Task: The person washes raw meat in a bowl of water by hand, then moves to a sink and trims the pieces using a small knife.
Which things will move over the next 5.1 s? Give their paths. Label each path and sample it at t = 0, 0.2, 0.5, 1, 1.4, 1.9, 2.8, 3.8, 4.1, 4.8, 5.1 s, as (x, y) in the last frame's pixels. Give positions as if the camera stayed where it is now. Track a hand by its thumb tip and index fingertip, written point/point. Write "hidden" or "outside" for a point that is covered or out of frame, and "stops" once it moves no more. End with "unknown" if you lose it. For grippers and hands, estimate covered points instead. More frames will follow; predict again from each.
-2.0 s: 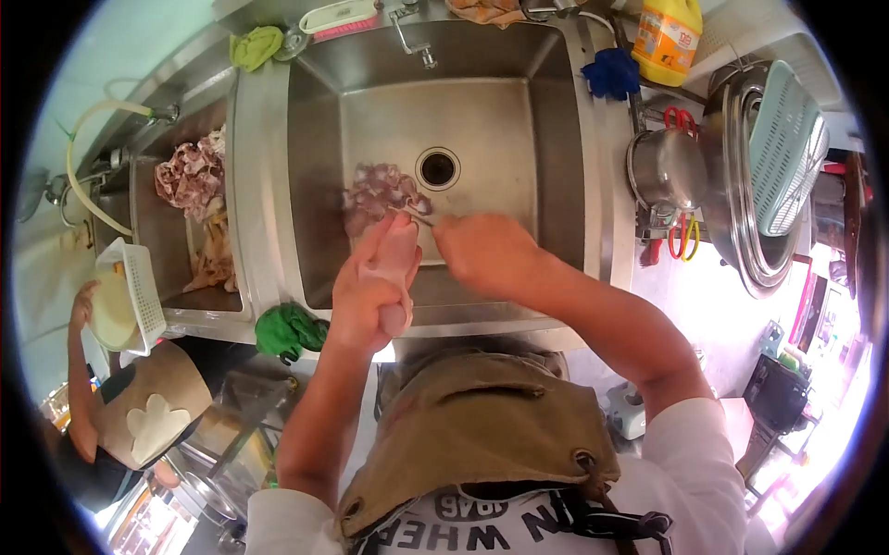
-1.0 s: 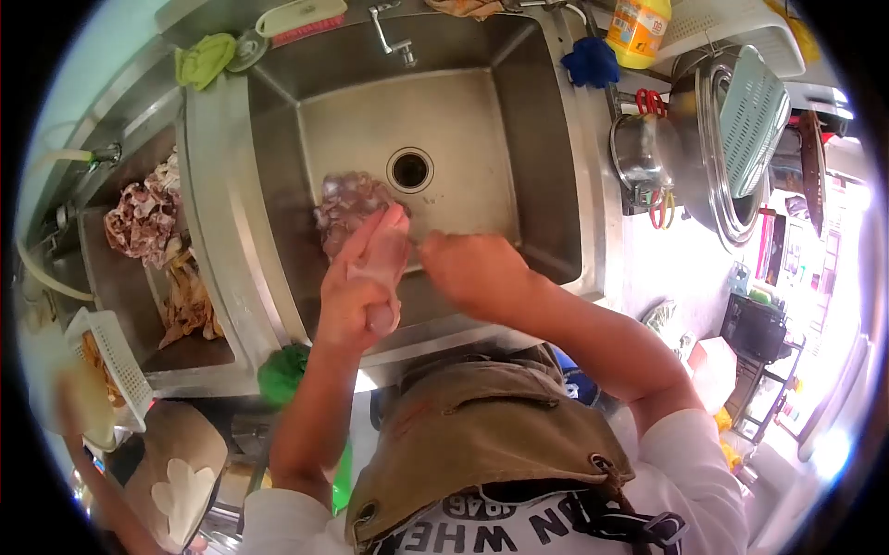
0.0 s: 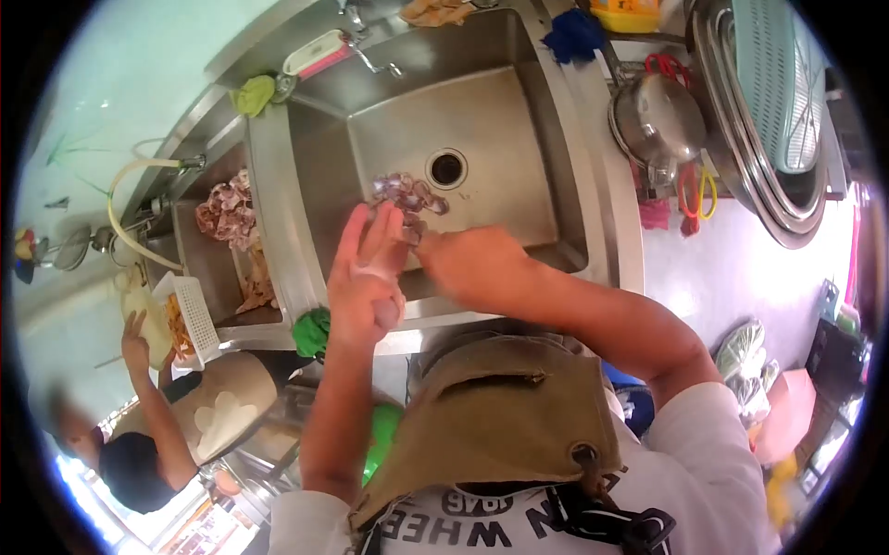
small steel knife: (414, 243) (419, 226) (412, 244) (420, 227) (406, 200) (401, 202) (393, 204) (406, 224) (401, 233) (406, 224) (401, 216)
raw pink gizzard piece: (385, 268) (381, 254) (381, 253) (392, 231) (390, 233) (392, 242) (371, 247) (364, 252) (368, 252) (374, 251) (359, 254)
left hand: (384, 288)/(365, 210) (374, 268)/(375, 206) (374, 260)/(374, 199) (353, 217)/(367, 194) (368, 248)/(362, 231) (348, 246)/(365, 247) (350, 253)/(362, 245) (363, 264)/(353, 252) (366, 258)/(352, 253) (363, 260)/(352, 251) (350, 258)/(337, 252)
right hand: (444, 264)/(448, 254) (446, 256)/(447, 247) (443, 260)/(443, 250) (386, 244)/(403, 249) (405, 225)/(399, 241) (413, 209)/(412, 209) (385, 221)/(389, 236) (391, 245)/(399, 248) (384, 250)/(391, 252) (397, 248)/(396, 247) (385, 240)/(392, 243)

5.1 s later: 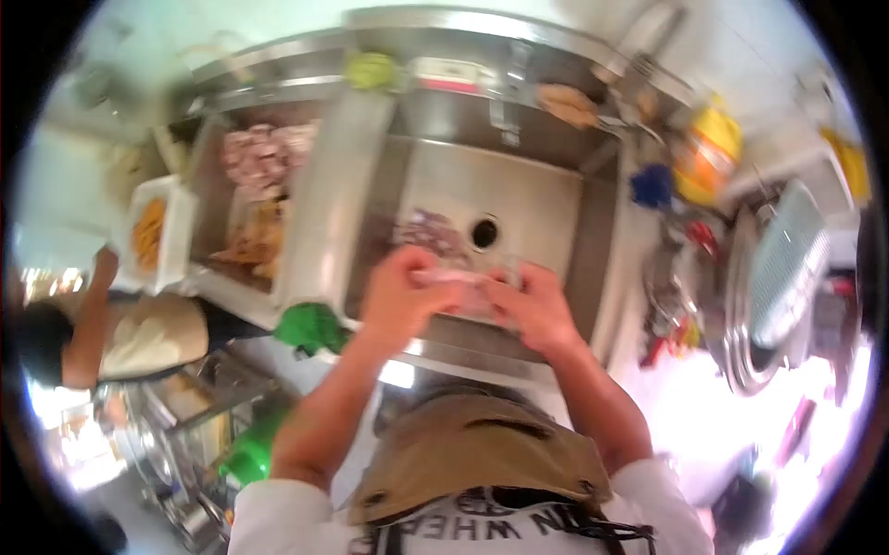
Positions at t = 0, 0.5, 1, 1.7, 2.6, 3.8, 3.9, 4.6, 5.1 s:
small steel knife: (513, 275) (534, 271) (538, 266) (500, 292) hidden (537, 279) (544, 276) (539, 293) hidden
raw pink gizzard piece: (461, 289) (480, 290) (489, 286) (491, 268) (474, 270) (479, 294) (483, 292) (491, 298) (477, 295)
left hand: (459, 289)/(443, 277) (463, 285)/(448, 267) (454, 287)/(474, 261) (477, 290)/(479, 263) (465, 288)/(463, 266) (487, 308)/(478, 294) (486, 309)/(475, 295) (481, 299)/(474, 294) (463, 287)/(466, 283)
right hand: (489, 288)/(491, 292) (521, 277)/(518, 298) (533, 251)/(518, 278) (505, 305)/(516, 308) (499, 292)/(509, 301) (509, 295)/(513, 298) (513, 288)/(517, 295) (520, 283)/(505, 295) (507, 280)/(492, 293)

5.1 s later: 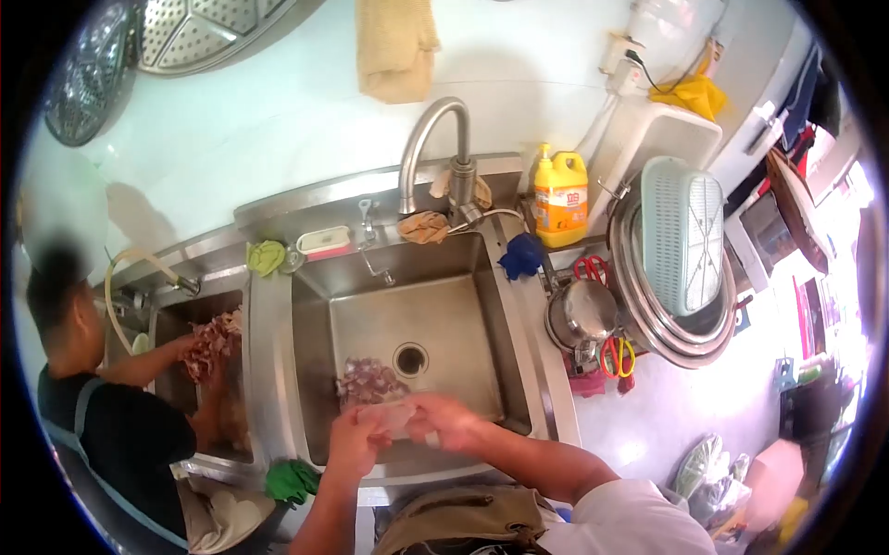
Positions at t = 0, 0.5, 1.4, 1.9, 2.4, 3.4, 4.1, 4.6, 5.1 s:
small steel knife: hidden hidden (439, 377) (409, 369) (433, 379) hidden hidden (406, 395) (392, 417)
raw pink gizzard piece: (390, 416) (386, 422) (407, 405) (388, 401) (386, 418) (392, 424) (356, 430) (350, 408) (360, 416)
left hand: (376, 415)/(381, 411) (380, 432)/(386, 411) (396, 406)/(396, 397) (396, 415)/(399, 397) (359, 411)/(386, 400) (392, 423)/(393, 417) (339, 420)/(346, 413) (333, 409)/(344, 390) (343, 415)/(358, 399)
right hand: (407, 398)/(400, 411) (434, 329)/(436, 335) (418, 389)/(419, 398) (387, 381)/(389, 390) (407, 395)/(409, 393) (407, 425)/(408, 429) (480, 200)/(481, 213) (381, 403)/(379, 398) (388, 416)/(392, 410)

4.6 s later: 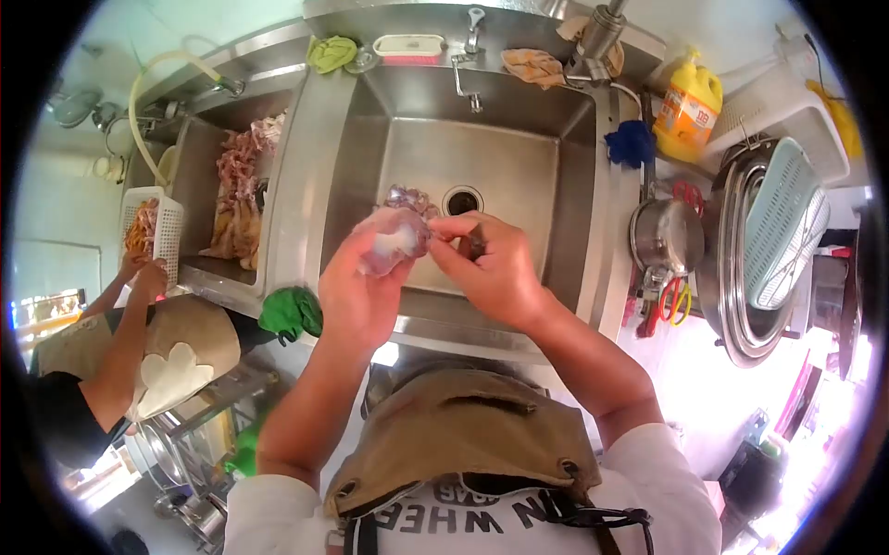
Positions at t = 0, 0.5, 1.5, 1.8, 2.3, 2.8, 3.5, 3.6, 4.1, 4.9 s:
small steel knife: (476, 241) (443, 266) (451, 291) (492, 268) (512, 267) (528, 273) (512, 268) (497, 273) (539, 269) (524, 262)
raw pink gizzard piece: (393, 237) (402, 248) (426, 254) (426, 252) (426, 250) (425, 250) (427, 252) (428, 257) (450, 260) (507, 158)
left hand: (368, 233)/(392, 211) (381, 245)/(409, 227) (400, 240)/(428, 240) (396, 231)/(428, 233) (416, 246)/(436, 234) (426, 254)/(438, 234) (452, 281)/(458, 256) (455, 289)/(464, 263) (436, 258)/(460, 245) (466, 188)/(464, 185)
right hand: (438, 243)/(438, 234) (439, 262)/(446, 256) (449, 278)/(447, 272) (455, 286)/(458, 289) (471, 271)/(474, 273) (480, 271)/(477, 261) (472, 273)/(471, 266) (462, 278)/(463, 267) (509, 265)/(506, 272) (507, 262)/(509, 266)

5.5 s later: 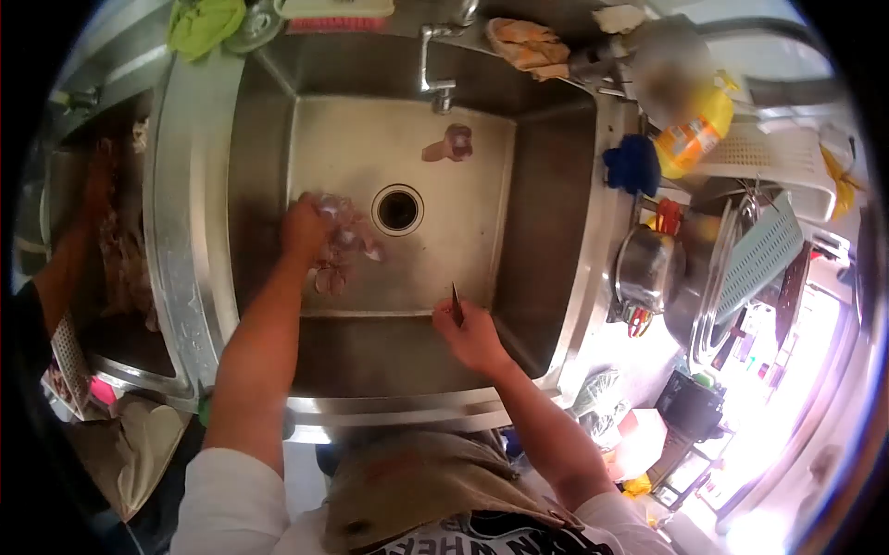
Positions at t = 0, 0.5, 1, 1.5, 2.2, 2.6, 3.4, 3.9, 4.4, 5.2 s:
small steel knife: (457, 309) (432, 366) (491, 376) (521, 391) (537, 412) (528, 429) (510, 447) (552, 442) (569, 458) (569, 453)
raw pink gizzard piece: (325, 211) (392, 359) (451, 390) (462, 414) (465, 436) (473, 442) (469, 451) (488, 474) (492, 503) (449, 475)
left hand: (323, 209)/(321, 203) (361, 309)/(390, 315) (443, 400)/(434, 374) (427, 432)/(453, 397) (456, 448)/(463, 424) (479, 451)/(461, 412) (473, 459)/(454, 416) (471, 484)/(471, 434) (479, 515)/(486, 456) (435, 486)/(444, 445)
right hand: (440, 314)/(445, 317) (413, 386)/(400, 352) (470, 385)/(461, 398) (488, 417)/(479, 393) (509, 433)/(499, 424) (503, 455)/(496, 445) (498, 458)/(501, 446) (522, 467)/(523, 468) (539, 484)/(535, 479) (531, 482)/(530, 480)

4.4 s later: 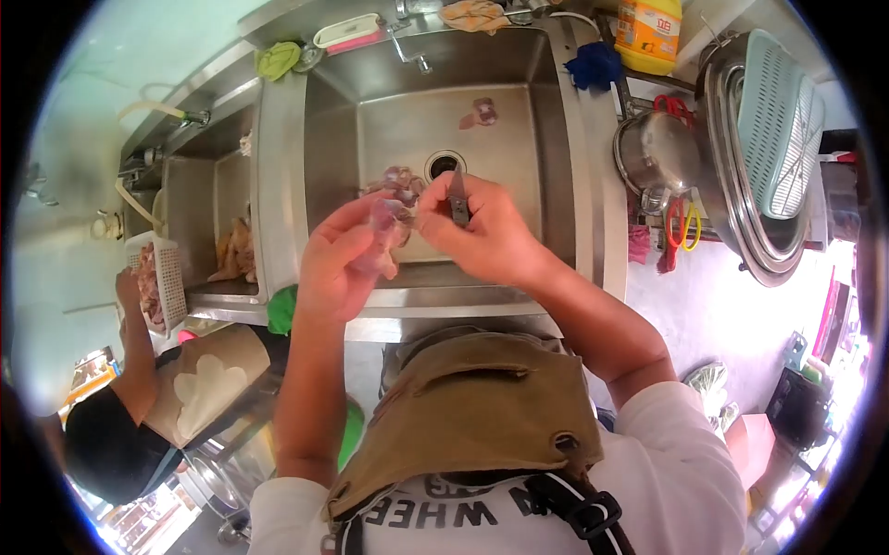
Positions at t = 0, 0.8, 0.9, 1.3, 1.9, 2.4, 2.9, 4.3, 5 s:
small steel knife: (458, 203) (455, 195) (449, 196) (441, 189) (414, 210) (444, 197) (418, 214) (418, 200) (414, 212)
raw pink gizzard piece: (385, 234) (371, 228) (362, 225) (363, 209) (376, 204) (357, 211) (390, 208) (384, 219) (373, 254)
left hand: (365, 233)/(384, 192) (349, 216)/(365, 194) (340, 216)/(362, 192) (340, 212)/(362, 180) (373, 217)/(377, 179) (333, 208)/(355, 183) (366, 205)/(388, 186) (387, 233)/(386, 207) (371, 263)/(380, 246)
right hand: (423, 218)/(429, 224) (419, 219)/(425, 226) (413, 214)/(420, 224) (428, 198)/(425, 185) (413, 211)/(412, 201) (415, 214)/(419, 219) (399, 220)/(388, 183) (399, 218)/(409, 215) (405, 213)/(418, 218)

